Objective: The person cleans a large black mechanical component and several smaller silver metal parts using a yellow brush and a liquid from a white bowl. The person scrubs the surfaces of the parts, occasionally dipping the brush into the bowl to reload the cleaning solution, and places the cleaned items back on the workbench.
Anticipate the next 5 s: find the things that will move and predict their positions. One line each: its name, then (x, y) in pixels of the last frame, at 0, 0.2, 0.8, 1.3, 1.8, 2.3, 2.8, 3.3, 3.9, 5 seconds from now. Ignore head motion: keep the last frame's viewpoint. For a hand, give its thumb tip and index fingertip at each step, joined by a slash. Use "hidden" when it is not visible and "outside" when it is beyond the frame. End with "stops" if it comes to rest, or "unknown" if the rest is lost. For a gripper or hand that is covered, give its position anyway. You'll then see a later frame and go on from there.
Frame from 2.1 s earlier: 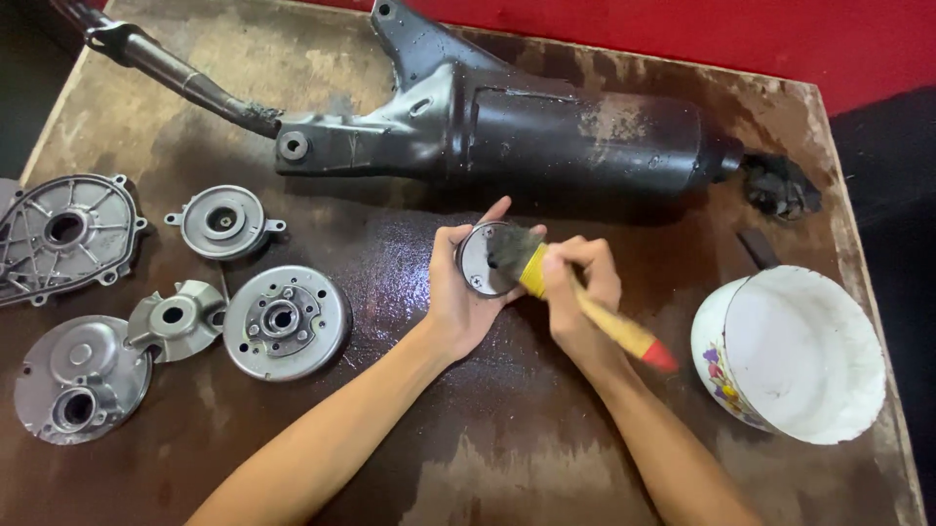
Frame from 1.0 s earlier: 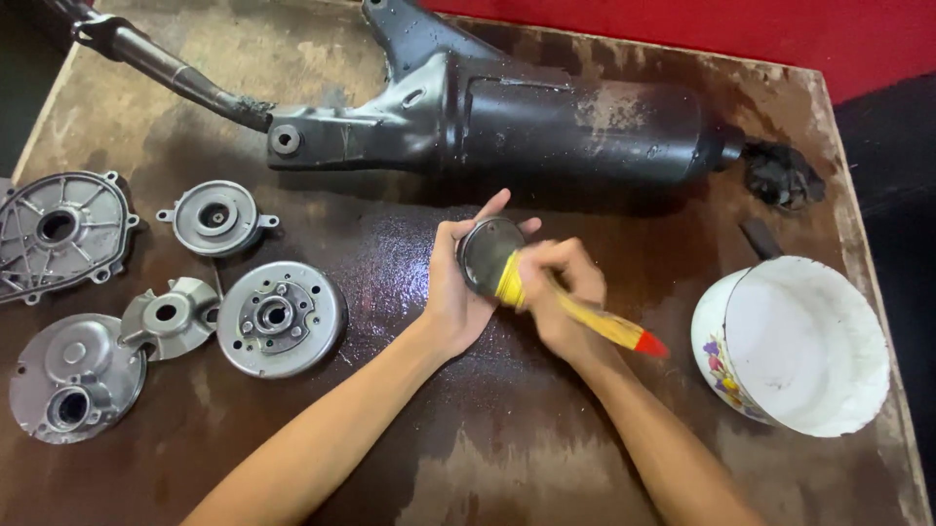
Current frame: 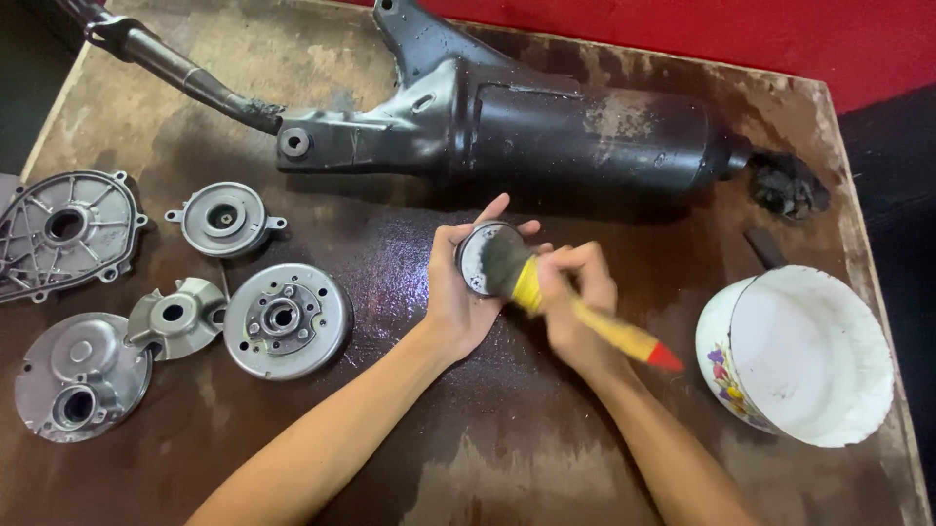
yellow paintbrush with red tip: (578, 308) (595, 297) (572, 327) (586, 310) (585, 316) (591, 301) (597, 290) (599, 296) (587, 316) (590, 309)
right hand: (546, 267)/(552, 266) (568, 252)/(575, 250) (528, 298)/(534, 294) (548, 275)/(557, 276) (543, 279)/(553, 281) (555, 264)/(562, 264) (569, 251)/(574, 249) (568, 257)/(573, 255) (542, 282)/(552, 280) (543, 279)/(555, 281)

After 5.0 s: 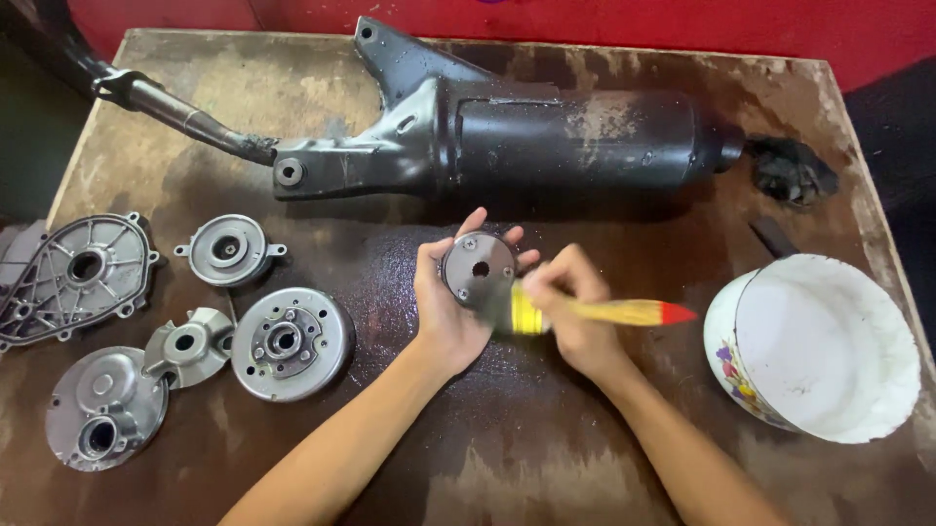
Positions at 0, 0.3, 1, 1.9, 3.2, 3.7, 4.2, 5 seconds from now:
yellow paintbrush with red tip: (582, 311) (592, 295) (580, 312) (581, 301) (583, 299) (587, 298) (586, 304) (588, 312)
left hand: (447, 238)/(487, 209) (449, 237)/(489, 206) (450, 238)/(490, 208) (470, 245)/(508, 213) (457, 239)/(488, 205) (451, 235)/(492, 204) (446, 234)/(486, 201) (443, 237)/(486, 203)
right hand: (533, 285)/(545, 286) (553, 262)/(560, 260) (530, 291)/(538, 291) (548, 264)/(554, 252) (547, 261)/(544, 253) (553, 260)/(556, 254) (544, 270)/(546, 270) (544, 277)/(551, 271)

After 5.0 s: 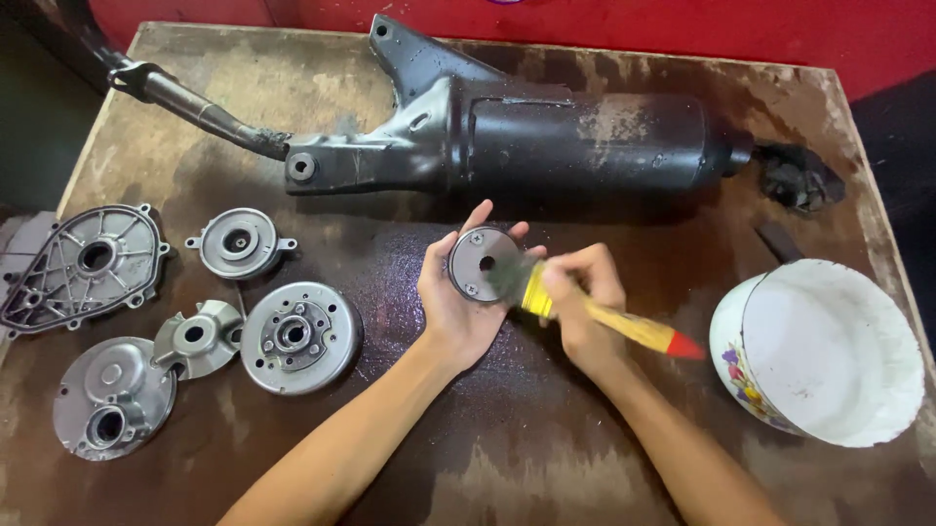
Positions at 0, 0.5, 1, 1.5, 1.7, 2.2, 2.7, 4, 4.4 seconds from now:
yellow paintbrush with red tip: (592, 311) (583, 328) (601, 311) (601, 316) (596, 295) (596, 300) (591, 298) (603, 294) (594, 298)
small round silver flange disc with holes: (486, 263) (488, 250) (492, 262) (492, 262) (496, 257) (497, 258) (505, 267) (494, 265) (491, 269)
left hand: (450, 233)/(493, 201) (434, 229)/(484, 224) (450, 228)/(486, 214) (457, 231)/(512, 219) (462, 229)/(512, 211) (467, 225)/(515, 211) (476, 235)/(527, 222) (465, 234)/(513, 222) (458, 236)/(508, 224)
right hand: (550, 275)/(556, 270) (548, 295)/(560, 284) (569, 265)/(578, 259) (563, 272)/(571, 269) (571, 254)/(569, 253) (579, 258)/(577, 252) (567, 256)/(561, 247) (578, 252)/(576, 251) (552, 267)/(557, 269)

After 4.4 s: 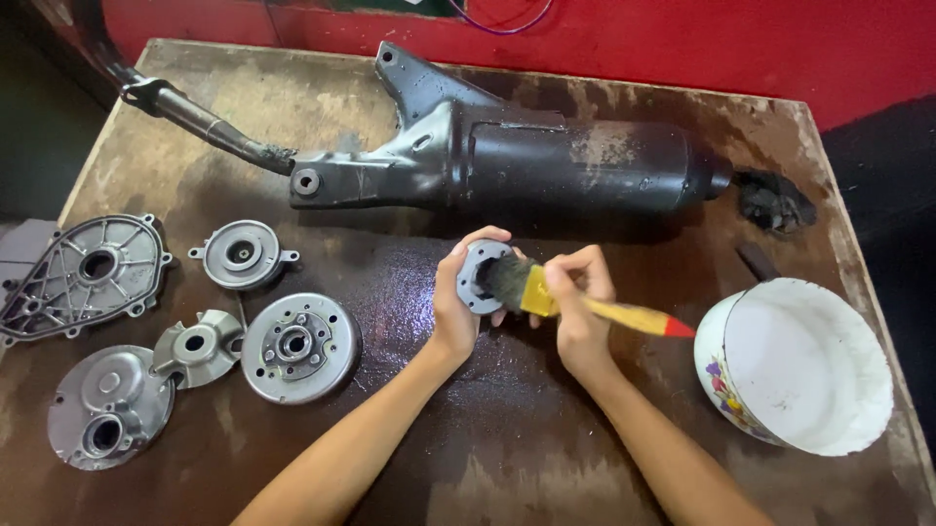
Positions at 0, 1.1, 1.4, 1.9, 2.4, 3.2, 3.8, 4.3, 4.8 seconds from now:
yellow paintbrush with red tip: (585, 304) (566, 322) (580, 323) (581, 327) (578, 327) (569, 316) (573, 304) stops
small round silver flange disc with holes: (487, 276) (477, 266) (479, 268) (478, 268) (478, 266) (482, 258) (496, 260) (502, 267) (503, 266)
left hand: (456, 245)/(503, 234) (444, 235)/(488, 221) (446, 235)/(492, 225) (435, 232)/(489, 227) (433, 231)/(481, 221) (443, 242)/(486, 214) (459, 234)/(492, 208) (479, 239)/(519, 219) (477, 237)/(520, 219)
right hand: (545, 274)/(549, 277) (527, 285)/(540, 286) (538, 295)/(551, 294) (543, 294)/(557, 294) (536, 301)/(547, 298) (536, 280)/(547, 282) (544, 268)/(556, 265) (550, 268)/(563, 256) (558, 260)/(565, 249)

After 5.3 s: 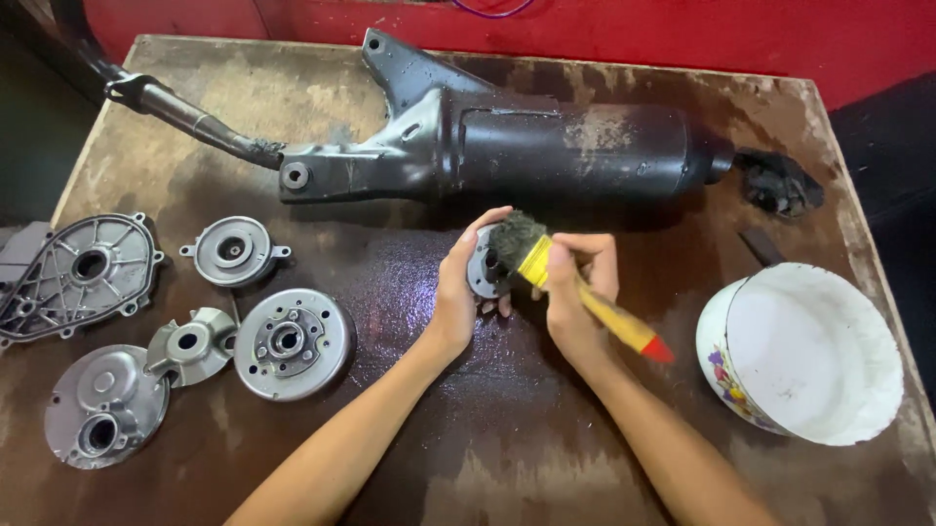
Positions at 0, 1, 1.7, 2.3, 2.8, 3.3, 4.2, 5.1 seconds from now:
yellow paintbrush with red tip: (576, 289) (583, 289) (573, 308) (583, 293) (581, 298) (588, 297) (569, 313) (578, 299)
right hand: (557, 251)/(562, 240) (556, 250)/(556, 246) (537, 270)/(537, 267) (562, 252)/(559, 247) (554, 258)/(554, 253) (562, 256)/(562, 252) (538, 276)/(534, 269) (558, 259)/(559, 248)

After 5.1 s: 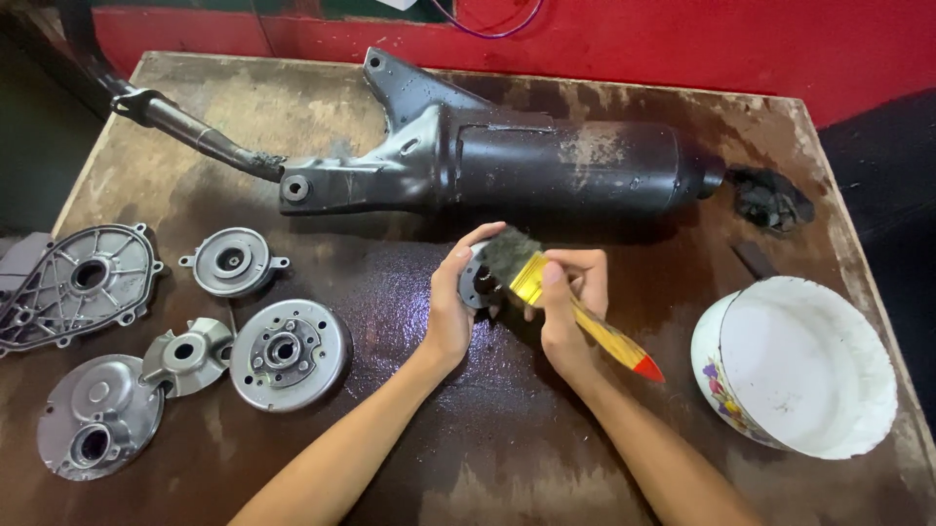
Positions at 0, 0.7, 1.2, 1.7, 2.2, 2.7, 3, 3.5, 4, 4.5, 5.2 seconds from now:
yellow paintbrush with red tip: (572, 307) (572, 306) (571, 300) (566, 306) (572, 308) (570, 303) (565, 317) (571, 316) (412, 413) (207, 478) (217, 371)
small round silver flange disc with holes: (487, 275) (486, 273) (485, 270) (485, 272) (487, 272) (486, 271) (484, 273) (486, 277) (235, 426) (117, 522) (118, 524)
left hand: (460, 247)/(499, 227) (461, 245)/(499, 224) (459, 244)/(496, 220) (459, 246)/(500, 225) (461, 245)/(502, 226) (460, 244)/(500, 224) (457, 244)/(492, 224) (463, 236)/(491, 223) (255, 397)/(251, 381) (134, 497)/(124, 464) (145, 428)/(109, 415)
right hand: (552, 267)/(553, 256) (551, 267)/(553, 254) (551, 260)/(554, 250) (540, 267)/(545, 257) (543, 267)/(544, 259) (543, 263)/(544, 256) (524, 284)/(527, 280) (530, 284)/(540, 284) (348, 405)/(349, 394) (136, 506)/(161, 483) (144, 376)/(165, 368)

